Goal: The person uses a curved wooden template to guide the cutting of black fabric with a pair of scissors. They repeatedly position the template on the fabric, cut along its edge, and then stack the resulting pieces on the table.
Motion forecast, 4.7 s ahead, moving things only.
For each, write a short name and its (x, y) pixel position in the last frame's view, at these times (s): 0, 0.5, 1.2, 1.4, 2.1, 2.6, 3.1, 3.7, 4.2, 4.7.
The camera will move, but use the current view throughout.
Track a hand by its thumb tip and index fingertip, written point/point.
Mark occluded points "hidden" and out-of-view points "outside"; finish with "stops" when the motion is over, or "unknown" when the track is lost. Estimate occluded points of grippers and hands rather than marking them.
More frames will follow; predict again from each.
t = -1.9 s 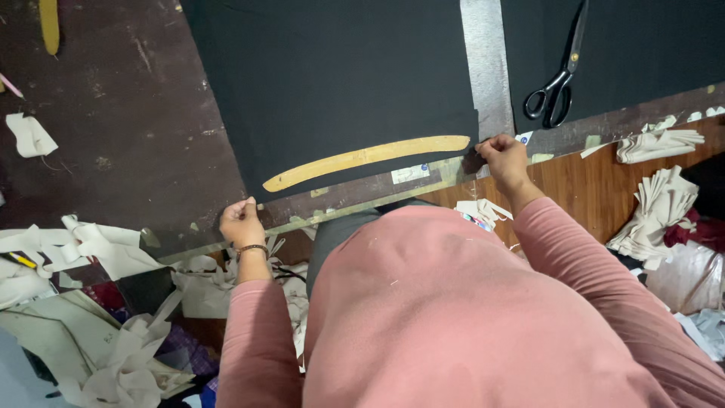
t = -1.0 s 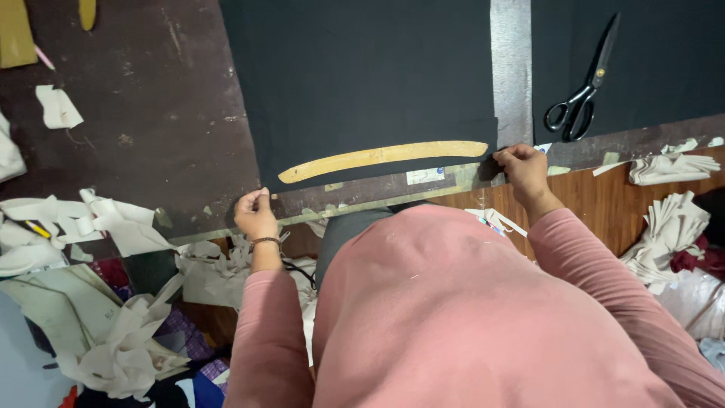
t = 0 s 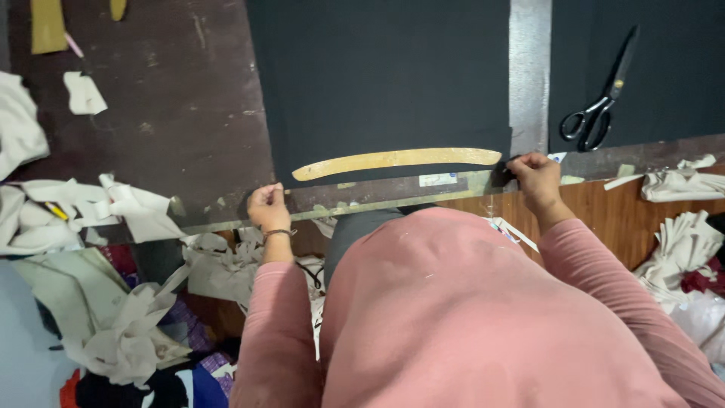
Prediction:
black tailor scissors: (608, 100) (608, 100) (608, 100) (608, 100) (608, 100) (608, 100) (608, 100) (599, 96) (599, 98) (565, 131)
cream garment with black patches: (16, 127) (16, 127) (16, 127) outside outside (1, 135) (1, 135) (1, 135) hidden hidden
left hand: (280, 186)/(274, 188) (282, 184)/(277, 186) (106, 209)/(92, 197) outside outside (245, 185)/(253, 178) (350, 234)/(354, 209) (373, 237)/(374, 214) (433, 217)/(429, 195) (473, 202)/(459, 178)
right hand: (509, 162)/(512, 161) (510, 162)/(513, 161) (524, 149)/(526, 155) (471, 153)/(473, 159) (365, 169)/(371, 175) (424, 187)/(428, 190) (532, 192)/(528, 182) (572, 129)/(589, 131) (608, 138)/(606, 131) (603, 152)/(594, 145)

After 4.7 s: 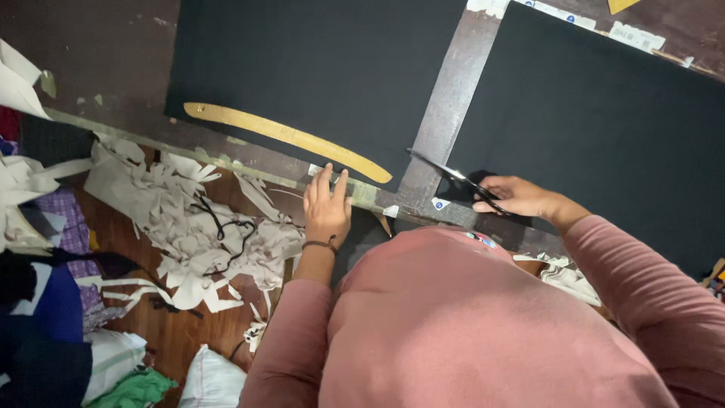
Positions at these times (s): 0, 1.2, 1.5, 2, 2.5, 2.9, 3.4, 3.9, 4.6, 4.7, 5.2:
black tailor scissors: (467, 182) (443, 173) (436, 168) (411, 160) (402, 154) (388, 150) (364, 143) (348, 136) (312, 124) (311, 123) (289, 115)
left hand: (349, 207)/(346, 179) (351, 207)/(346, 180) (351, 208)/(346, 180) (350, 208)/(345, 181) (349, 210)/(344, 182) (329, 191)/(322, 165) (297, 177)/(284, 156) (296, 181)/(283, 156) stops
right hand: (477, 213)/(477, 204) (451, 205)/(456, 188) (441, 200)/(454, 187) (414, 193)/(432, 181) (401, 185)/(420, 174) (387, 179)/(403, 168) (358, 175)/(383, 163) (342, 165)/(362, 152) (304, 150)/(319, 140) (305, 148)/(320, 141) (280, 143)/(297, 134)

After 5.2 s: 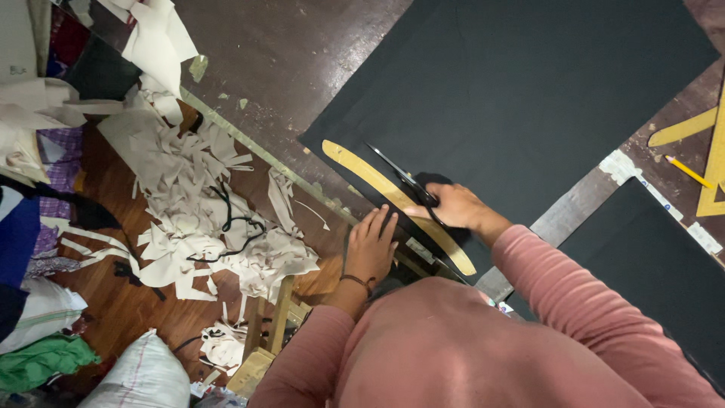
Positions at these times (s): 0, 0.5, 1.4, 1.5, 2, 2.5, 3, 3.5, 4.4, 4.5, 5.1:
curved wooden template: (404, 203) (404, 203) (404, 203) (404, 203) (404, 203) (457, 196) (474, 205) (457, 208) (450, 208) stops
black tailor scissors: (413, 185) (399, 172) (400, 139) (456, 144) (638, 129) (515, 308) (316, 240) (269, 205) (288, 195) (290, 200) (297, 196)
large black fabric sheet: (507, 97) (507, 97) (507, 97) (507, 97) (523, 66) (560, 37) stops
narrow black fabric strip: hidden hidden hidden hidden (415, 192) (467, 204) (473, 211) (451, 215) (445, 219) stops
left hand: (396, 249)/(396, 221) (396, 247)/(396, 220) (389, 220)/(389, 200) (390, 183)/(398, 163) (452, 159)/(462, 161) (448, 206)/(469, 216) (368, 160)/(389, 170) (346, 190)/(348, 186) (350, 196)/(380, 202) (346, 197)/(378, 201) (343, 197)/(379, 197)
right hand: (416, 220)/(426, 212) (397, 204)/(411, 198) (390, 170)/(415, 167) (440, 165)/(464, 164) (605, 130)/(648, 121) (487, 304)/(490, 318) (296, 235)/(287, 237) (245, 208)/(236, 194) (264, 203)/(251, 177) (270, 207)/(259, 180) (275, 201)/(263, 179)

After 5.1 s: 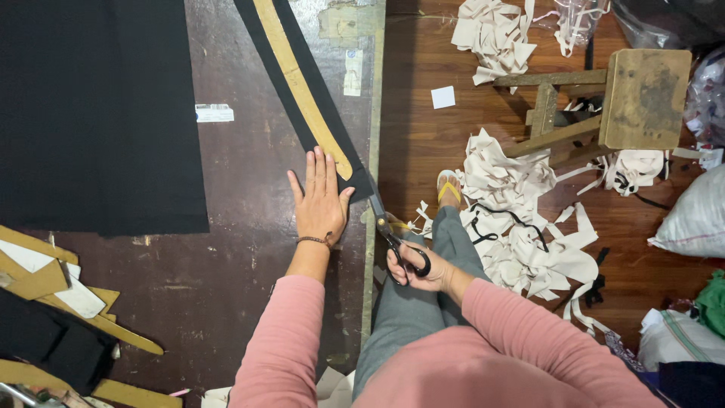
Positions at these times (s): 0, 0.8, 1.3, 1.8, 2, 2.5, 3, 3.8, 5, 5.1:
curved wooden template: (297, 83) (297, 86) (296, 84) (296, 84) (296, 82) (297, 83) (295, 82) (285, 66) (288, 72) (287, 72)
black tailor scissors: (387, 231) (394, 237) (407, 255) (407, 254) (402, 246) (389, 233) (382, 223) (370, 197) (346, 148) (344, 145)
narrow black fabric strip: (302, 85) (302, 88) (301, 88) (302, 88) (301, 86) (303, 87) (300, 86) (290, 69) stops
left hand: (355, 193)/(332, 161) (363, 203)/(357, 197) (353, 195)/(351, 196) (356, 198)/(353, 199) (357, 198)/(355, 196) (357, 200)/(343, 169) (359, 201)/(339, 168) (356, 196)/(334, 165) (332, 146)/(310, 113) (332, 145)/(310, 112)
right hand: (401, 250)/(392, 268) (412, 254)/(399, 275) (426, 270)/(414, 289) (422, 269)/(413, 286) (415, 260)/(405, 279) (402, 246)/(389, 266) (397, 237)/(386, 257) (384, 215)/(382, 235) (368, 174)/(364, 196) (365, 173)/(364, 196)

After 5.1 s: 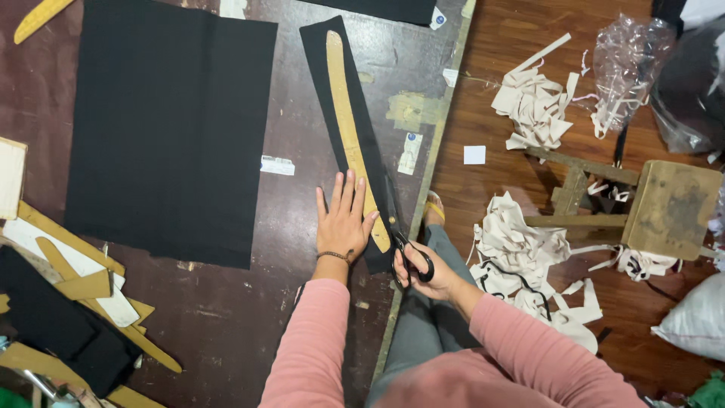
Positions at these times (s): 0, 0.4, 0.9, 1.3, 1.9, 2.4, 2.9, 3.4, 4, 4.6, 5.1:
curved wooden template: (350, 143) (350, 141) (348, 147) (348, 149) (348, 148) (347, 148) (344, 151) (343, 163) (284, 160) (268, 151) (268, 151)
black tailor scissors: (395, 231) (391, 209) (388, 205) (385, 191) (377, 156) (358, 88) (395, 50) (401, 41) stops
narrow black fabric strip: (356, 145) (356, 147) (356, 155) (358, 160) (360, 165) (364, 169) (363, 160) (369, 146) (364, 147) (353, 165) (354, 158)
left hand: (379, 218)/(364, 185) (380, 217)/(365, 184) (359, 149)/(349, 122) (360, 149)/(347, 120) (358, 147)/(345, 118) (356, 148)/(343, 117) (362, 155)/(344, 125) (383, 264)/(374, 275) (378, 273)/(371, 279) (351, 268)/(331, 279) (346, 273)/(342, 274)
right hand: (404, 248)/(398, 267) (404, 218)/(392, 242) (398, 216)/(392, 238) (395, 200)/(387, 222) (387, 161)/(379, 185) (371, 76)/(357, 112) (391, 81)/(420, 64) (371, 227)/(360, 212) (306, 218)/(291, 206) (350, 287)/(332, 271) (342, 259)/(335, 255)

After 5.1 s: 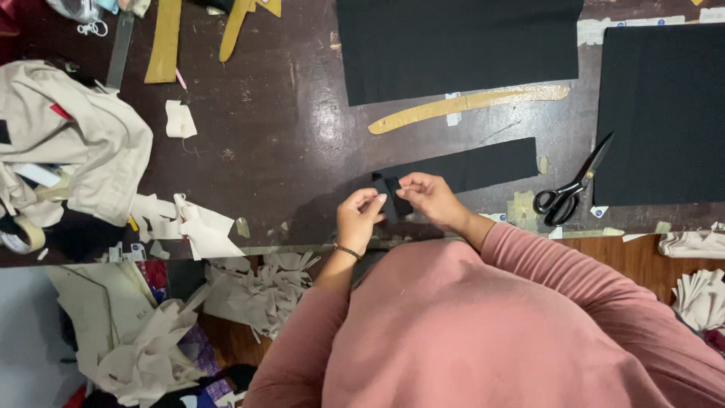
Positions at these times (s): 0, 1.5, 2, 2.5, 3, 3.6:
narrow black fabric strip: (462, 171) (471, 170) (361, 180) (220, 49) (201, 74) (201, 74)
left hand: (385, 204)/(379, 199) (442, 176)/(432, 176) (332, 185)/(316, 194) (163, 119)/(130, 114) (24, 260)/(86, 196) (234, 184)/(248, 160)
right hand: (401, 198)/(400, 190) (511, 198)/(512, 189) (438, 205)/(437, 183) (428, 201)/(437, 179) (426, 202)/(440, 187) (428, 204)/(435, 189)

